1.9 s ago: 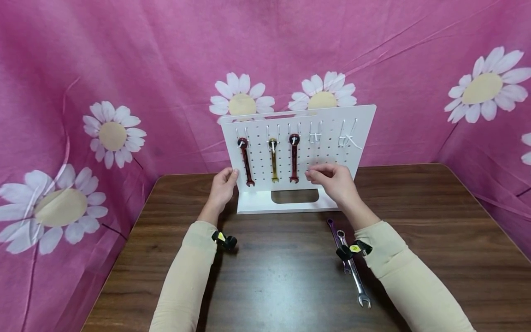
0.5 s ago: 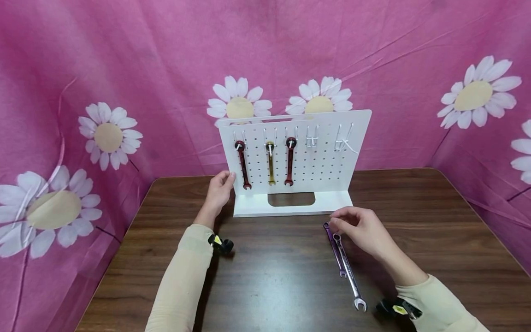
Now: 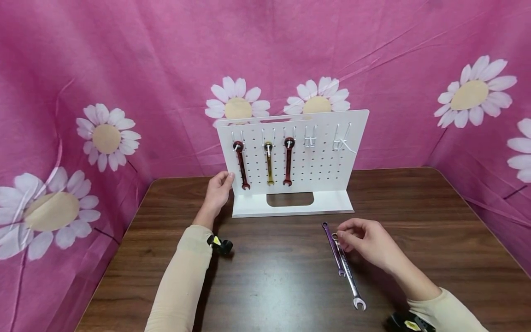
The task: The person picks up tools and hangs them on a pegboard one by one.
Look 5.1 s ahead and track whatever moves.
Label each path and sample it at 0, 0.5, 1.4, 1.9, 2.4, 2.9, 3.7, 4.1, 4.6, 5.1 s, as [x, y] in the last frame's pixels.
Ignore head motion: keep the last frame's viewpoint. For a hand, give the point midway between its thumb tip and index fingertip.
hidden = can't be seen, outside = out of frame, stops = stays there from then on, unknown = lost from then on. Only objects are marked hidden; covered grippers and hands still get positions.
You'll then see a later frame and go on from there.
silver combination wrench: [347, 269] [347, 269] [345, 269] [345, 268] [345, 250] [339, 226] [329, 198] [322, 188] [317, 178] [314, 175]
right hand: [344, 237] [347, 254] [349, 266] [349, 261] [349, 243] [343, 216] [335, 187] [327, 178] [322, 167] [319, 165]

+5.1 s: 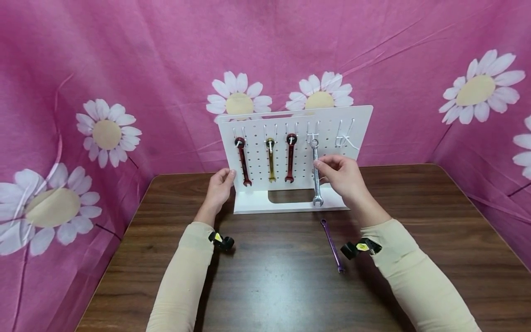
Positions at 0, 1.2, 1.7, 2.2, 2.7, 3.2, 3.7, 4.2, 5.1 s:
silver combination wrench: [316, 172] [310, 157] stops
right hand: [322, 162] [319, 154] [323, 158] [328, 178] [334, 195] [337, 218] [339, 235] [339, 249] [342, 252]

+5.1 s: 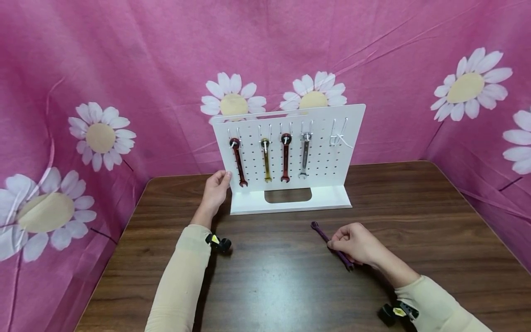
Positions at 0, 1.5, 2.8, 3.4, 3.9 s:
purple combination wrench: [332, 245] [350, 205] [352, 175] [342, 163] [338, 159]
right hand: [338, 250] [356, 206] [358, 176] [348, 165] [344, 159]

